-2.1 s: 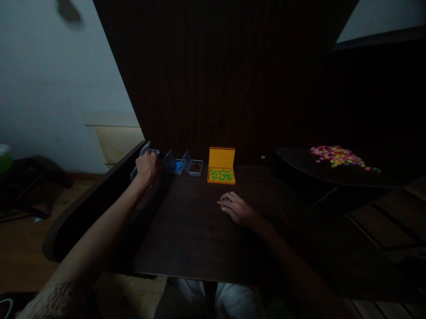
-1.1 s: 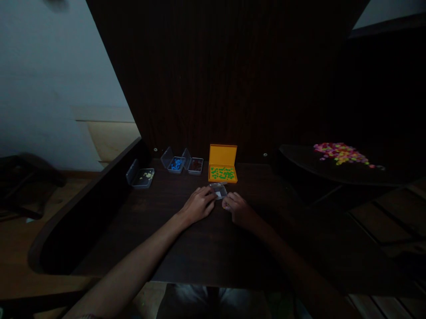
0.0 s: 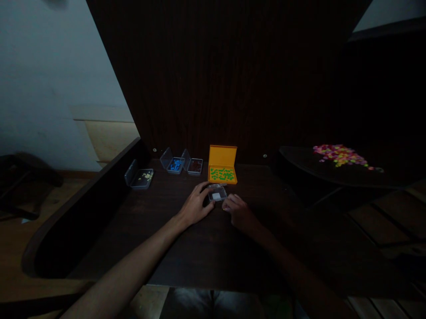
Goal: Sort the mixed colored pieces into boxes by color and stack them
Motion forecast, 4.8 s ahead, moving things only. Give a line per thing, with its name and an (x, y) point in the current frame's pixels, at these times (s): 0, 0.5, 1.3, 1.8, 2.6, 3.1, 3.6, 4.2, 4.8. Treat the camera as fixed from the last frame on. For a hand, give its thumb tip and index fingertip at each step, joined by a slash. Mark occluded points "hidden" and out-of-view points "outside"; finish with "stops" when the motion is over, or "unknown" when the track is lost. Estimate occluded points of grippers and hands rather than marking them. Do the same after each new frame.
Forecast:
small clear box with white label: (218, 193) (221, 199) (217, 195) (218, 195) (218, 195) (222, 199) (224, 202) (222, 202) (220, 202)
left hand: (212, 201)/(215, 191) (216, 206)/(220, 195) (212, 202)/(215, 191) (214, 202)/(216, 191) (213, 203)/(216, 192) (216, 206)/(220, 193) (221, 210)/(225, 191) (216, 209)/(218, 197) (215, 209)/(223, 197)
right hand: (227, 207)/(224, 213) (230, 198)/(225, 202) (231, 212)/(228, 204) (228, 210)/(225, 208) (232, 207)/(229, 211) (231, 198)/(229, 204) (230, 199)/(221, 200) (228, 209)/(229, 181) (226, 209)/(218, 197)

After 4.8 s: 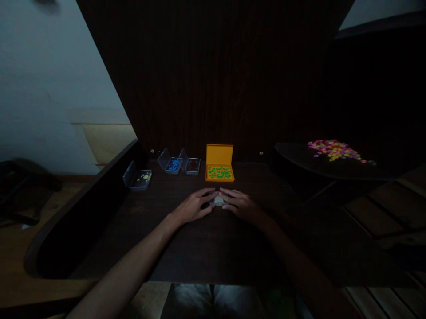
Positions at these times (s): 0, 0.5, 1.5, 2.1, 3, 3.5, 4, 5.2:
left hand: (213, 206)/(221, 194) (214, 208)/(220, 196) (215, 207)/(221, 198) (215, 205)/(217, 187) (209, 182)/(210, 181) (209, 181)/(210, 181) (211, 179)/(210, 162) (213, 177)/(213, 169)
right hand: (224, 206)/(216, 195) (224, 205)/(216, 197) (224, 205)/(216, 198) (223, 206)/(216, 195) (238, 169)/(237, 168) (232, 160)/(230, 158) (232, 160)/(231, 160) (228, 173)/(228, 166)

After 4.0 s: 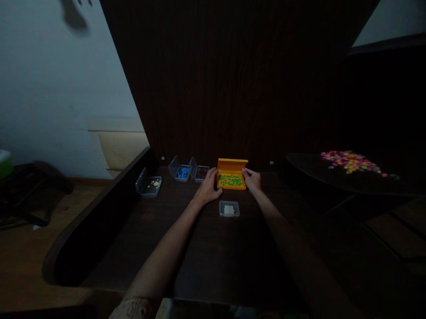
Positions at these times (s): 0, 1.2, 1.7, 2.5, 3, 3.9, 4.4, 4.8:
left hand: (220, 188)/(220, 170) (222, 185)/(222, 178) (223, 182)/(223, 175) (223, 181)/(225, 175) (224, 208)/(223, 188) (226, 216)/(231, 197) (227, 216)/(230, 193) (227, 217)/(230, 193)
right hand: (242, 169)/(240, 169) (237, 182)/(237, 175) (238, 180)/(236, 173) (237, 180)/(237, 173) (243, 195)/(238, 187) (234, 216)/(229, 202) stops

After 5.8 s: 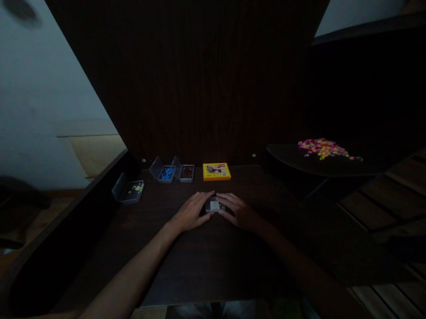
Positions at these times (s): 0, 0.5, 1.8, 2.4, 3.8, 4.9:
clear box of dark red pieces: (186, 173) (186, 173) (186, 173) (186, 173) (212, 187) (215, 190)
left hand: (213, 214)/(216, 193) (213, 213)/(216, 194) (204, 197)/(204, 183) (194, 177)/(173, 160) (207, 195)/(206, 180) (208, 198)/(216, 190)
right hand: (221, 212)/(213, 200) (223, 212)/(214, 200) (224, 204)/(217, 193) (222, 208)/(216, 197) (223, 193)/(220, 175) (220, 196)/(213, 190)

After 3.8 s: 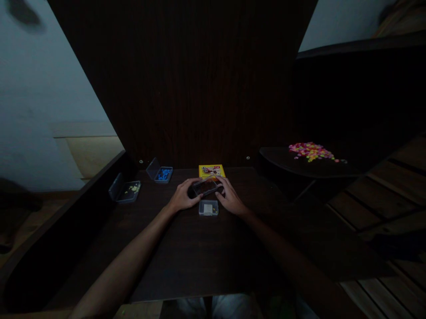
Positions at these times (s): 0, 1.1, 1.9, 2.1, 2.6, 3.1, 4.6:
clear box of dark red pieces: (206, 187) (209, 190) (209, 192) (209, 193) (214, 185) (211, 168) (211, 168)
clear box of blue pieces: (163, 175) (163, 175) (163, 175) (163, 175) (163, 175) (163, 175) (199, 192)
left hand: (201, 195)/(201, 181) (203, 198)/(211, 191) (202, 199)/(211, 192) (203, 199)/(210, 191) (174, 178)/(162, 161) (174, 179)/(148, 161) (197, 198)/(195, 188)
right hand: (217, 193)/(214, 176) (214, 197)/(208, 191) (212, 198)/(207, 188) (211, 199)/(208, 188) (216, 190)/(215, 181) (213, 174)/(212, 168) (210, 198)/(210, 179)

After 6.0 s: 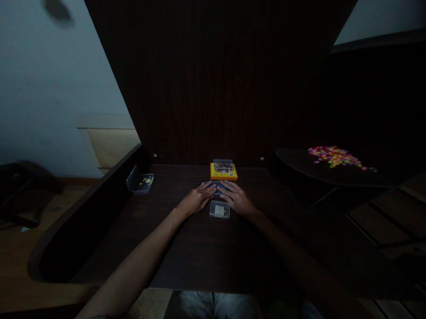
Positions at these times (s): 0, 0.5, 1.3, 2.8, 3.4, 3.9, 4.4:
clear box of blue pieces: (217, 190) (218, 189) (223, 161) stops
clear box of pale yellow pieces: (143, 183) (143, 183) (143, 183) (204, 188) (211, 192) (215, 192) (218, 193)
left hand: (211, 198)/(220, 190) (206, 198)/(212, 182) (173, 180)/(164, 174) (205, 193)/(204, 173) (208, 199)/(208, 178) (210, 198)/(216, 189) (211, 199)/(215, 187)
right hand: (221, 196)/(215, 188) (221, 195)/(218, 185) (226, 166)/(226, 159) (220, 192)/(223, 172) (220, 198)/(221, 177) (218, 200)/(212, 188) (218, 200)/(214, 186)

